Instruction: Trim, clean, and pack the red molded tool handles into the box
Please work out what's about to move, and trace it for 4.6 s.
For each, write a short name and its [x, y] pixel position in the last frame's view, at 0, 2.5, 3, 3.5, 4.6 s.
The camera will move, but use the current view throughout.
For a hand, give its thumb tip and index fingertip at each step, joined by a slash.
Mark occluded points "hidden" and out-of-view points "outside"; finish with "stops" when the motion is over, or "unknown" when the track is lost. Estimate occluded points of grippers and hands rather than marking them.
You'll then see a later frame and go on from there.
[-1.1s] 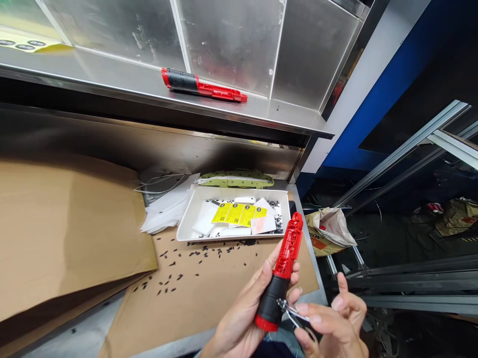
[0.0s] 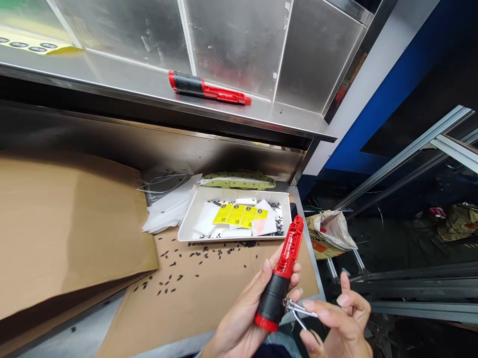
red and black tool handle: [282, 274] hidden hidden [245, 260] [247, 267]
metal nail clipper: [299, 311] hidden [259, 264] stops
white cleaning sponge: [264, 220] [265, 199] [263, 178] [255, 221] [259, 224]
right hand: [301, 331]/[313, 319] [276, 199]/[254, 210] [256, 220]/[246, 209] [259, 246]/[245, 234] [258, 254]/[242, 248]

